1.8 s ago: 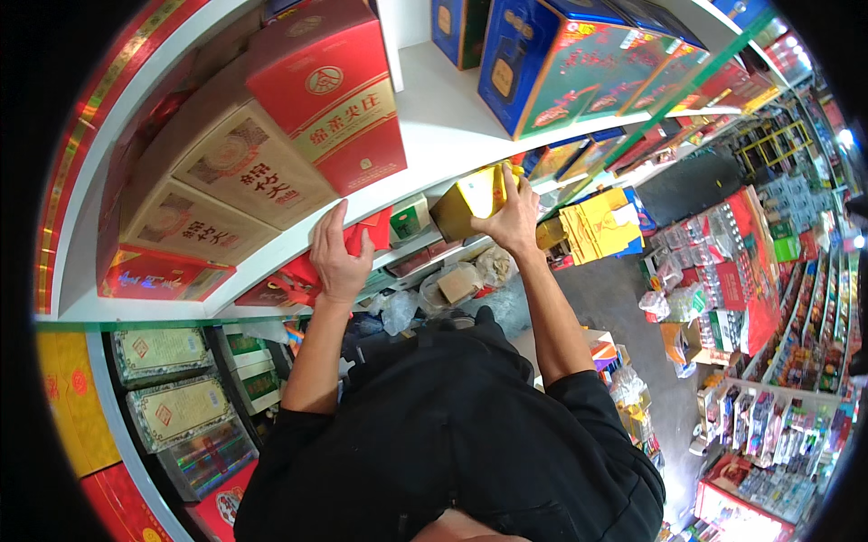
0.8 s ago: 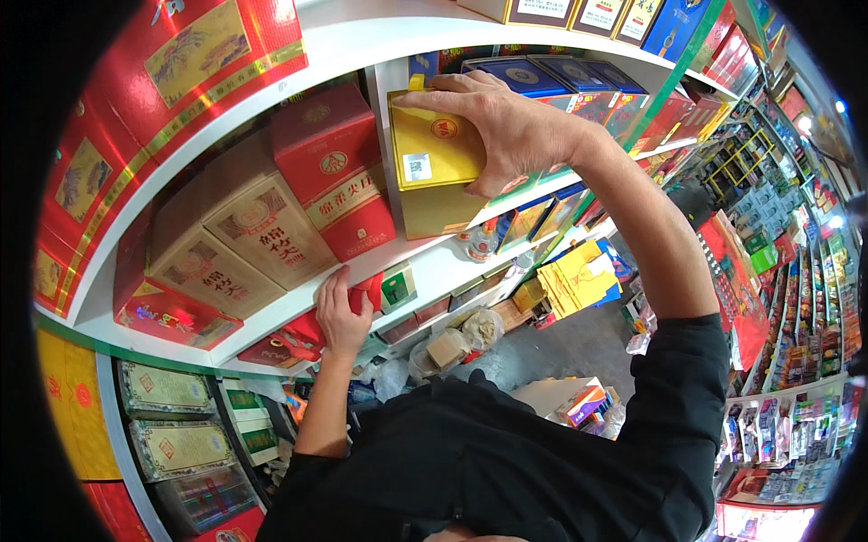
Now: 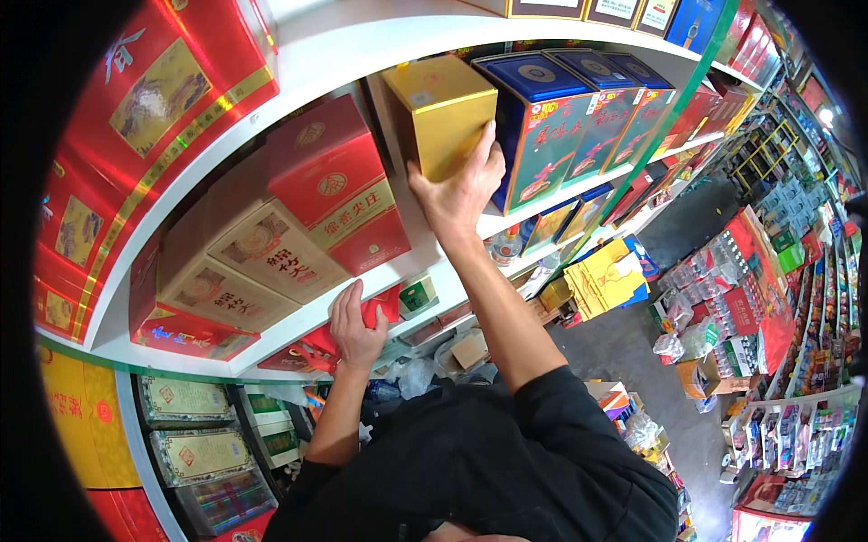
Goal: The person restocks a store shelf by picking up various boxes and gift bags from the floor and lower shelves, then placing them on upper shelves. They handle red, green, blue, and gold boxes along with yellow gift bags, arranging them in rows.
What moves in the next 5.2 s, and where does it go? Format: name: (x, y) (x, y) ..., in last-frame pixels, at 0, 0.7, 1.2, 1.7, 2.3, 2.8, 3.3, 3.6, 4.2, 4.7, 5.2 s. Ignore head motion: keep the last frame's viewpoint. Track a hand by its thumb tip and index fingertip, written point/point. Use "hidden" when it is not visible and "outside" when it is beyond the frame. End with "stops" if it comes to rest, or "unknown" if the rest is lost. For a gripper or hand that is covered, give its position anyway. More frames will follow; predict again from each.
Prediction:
gold liquor box: (441, 119) (425, 113) (417, 97) (403, 91) hidden hidden hidden hidden hidden hidden (521, 70)
gold liquor box: (553, 293) (553, 293) (553, 293) (553, 293) (553, 293) (553, 293) (553, 293) (551, 293) (548, 310) (544, 321) (539, 267)
left hand: (375, 306)/(358, 281) (376, 308)/(359, 281) (374, 308)/(358, 281) (366, 310)/(351, 283) (458, 352)/(465, 336) (460, 281)/(453, 287) (455, 287)/(448, 291) (459, 289)/(448, 292) (466, 292)/(457, 292) (502, 351)/(502, 303) (501, 341)/(447, 255)
right hand: (412, 169)/(498, 123) (409, 173)/(478, 121) (405, 153)/(453, 111) (394, 164)/(396, 153) (514, 376)/(517, 380) (539, 336)/(544, 337) (551, 302)/(554, 299) (543, 305)/(547, 300) (535, 327)/(558, 309) (534, 355)/(555, 312) (571, 306)/(575, 203)

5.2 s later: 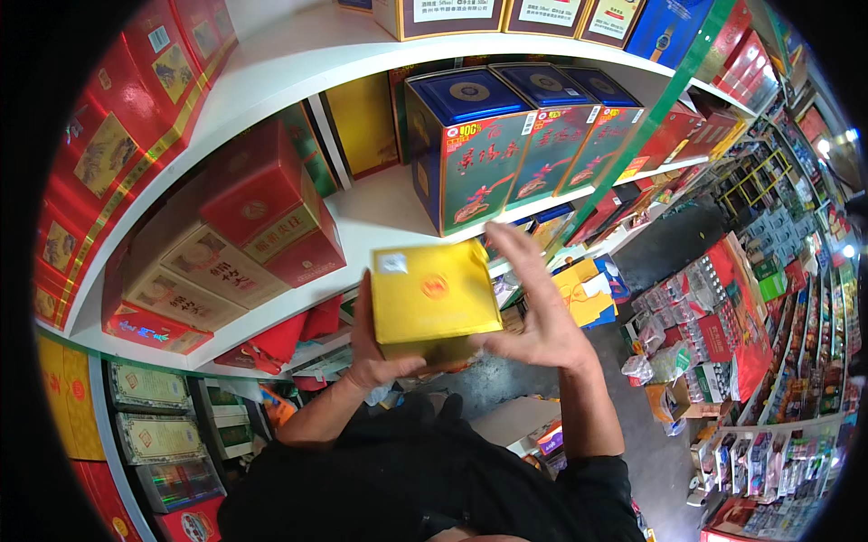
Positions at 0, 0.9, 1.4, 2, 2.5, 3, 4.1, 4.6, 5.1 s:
gold liquor box: (431, 301) (382, 175) stops
tan cardboard liquor box: (425, 362) (425, 362) (425, 362) (425, 362) (425, 362) (425, 362) (416, 369) (358, 394) hidden
left hand: (418, 364)/(376, 274) (375, 202)/(334, 159) (402, 234)/(376, 197) (383, 374)/(381, 368) (376, 398)/(374, 391) (404, 396)/(398, 358) (408, 391)/(414, 350) (368, 416)/(347, 372) (346, 445)/(329, 428)
right hand: (480, 338)/(489, 232) (511, 370)/(512, 349) (480, 354)/(478, 340) (478, 383)/(483, 363) (466, 427)/(470, 406) (437, 433)/(444, 428) (434, 397)/(438, 389) (446, 358)/(446, 349) (412, 347)/(410, 337)

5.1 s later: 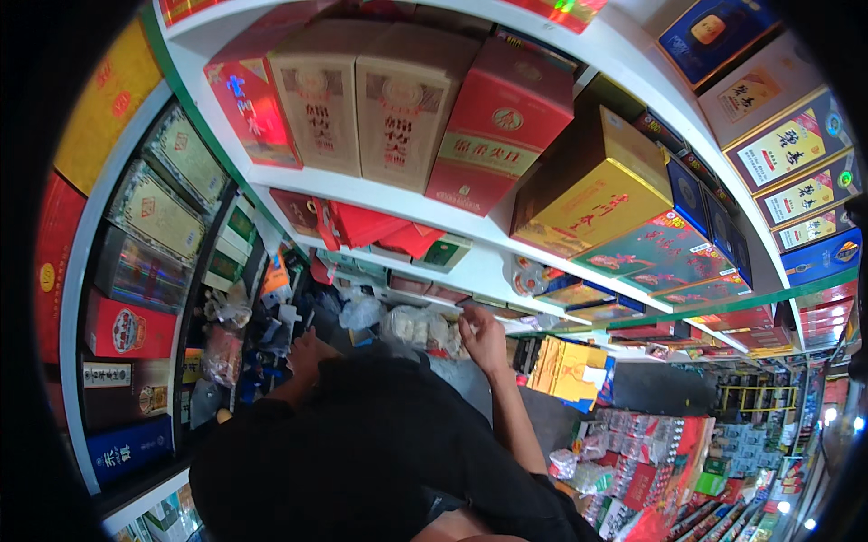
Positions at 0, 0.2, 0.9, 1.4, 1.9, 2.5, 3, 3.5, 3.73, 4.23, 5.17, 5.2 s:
red liquor box with gold band: (499, 129) (499, 129) (484, 138) (494, 139) (339, 373) (302, 391) (296, 389) (287, 376) (287, 371) (296, 348) (322, 328) (320, 327)
green and blue liquor box: (542, 43) (542, 43) (542, 43) (542, 43) (542, 43) (542, 43) (501, 94) (504, 93) (519, 102) (515, 148) hidden hidden
left hand: (313, 348)/(311, 324) (311, 359)/(301, 337) (304, 349)/(295, 324) (314, 374)/(305, 347) (315, 339)/(302, 300) (365, 334)/(346, 276) (342, 332)/(342, 268) (336, 327)/(338, 263) (334, 325)/(336, 262) (340, 324)/(342, 263) (344, 314)/(344, 253) (344, 314)/(344, 253)
right hand: (461, 319)/(464, 309) (452, 295)/(456, 278) (462, 106)/(518, 42) (499, 147)/(514, 47) (374, 399)/(301, 343) (355, 402)/(291, 366) (513, 86)/(519, 60) (507, 82)/(519, 42) (498, 131)/(510, 71) (486, 201)/(493, 78) unknown

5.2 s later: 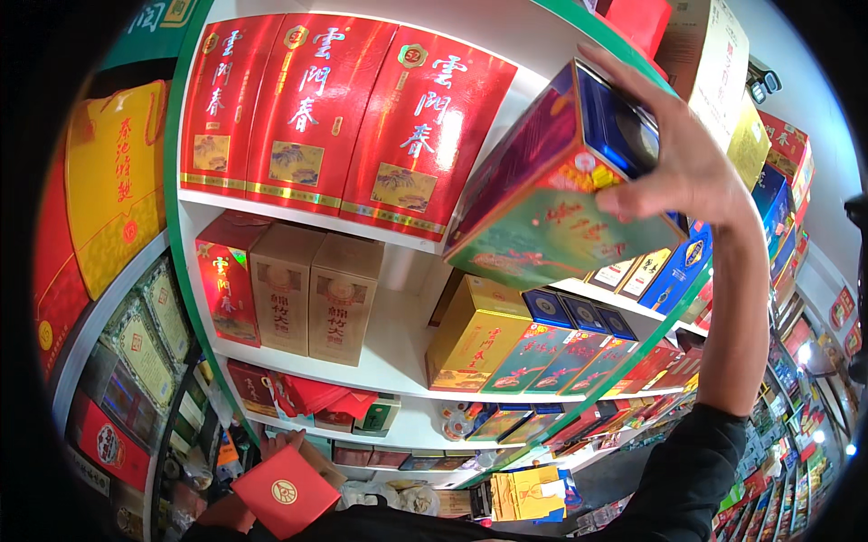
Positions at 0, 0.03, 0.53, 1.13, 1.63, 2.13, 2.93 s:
tan cardboard liquor box: (316, 462) (314, 461) (311, 463) (311, 464) (313, 478) (319, 468) (306, 485)
red liquor box with gold band: (285, 492) (283, 492) (263, 449) (266, 456) (268, 499) (316, 529) (421, 382)
green and blue liquor box: (563, 190) (565, 183) (524, 176) (517, 164) (498, 147) (500, 165) (500, 165)
left hand: (304, 475)/(296, 423) (304, 475)/(295, 423) (304, 458)/(295, 406) (304, 460)/(293, 408) (303, 480)/(290, 427) (334, 504)/(319, 454) (308, 497)/(293, 441)
right hand: (620, 200)/(594, 53) (612, 188)/(588, 52) (560, 154)/(563, 82) (457, 223)/(496, 208) (457, 199)/(478, 184) outside/(275, 520) (447, 393)/(423, 307)

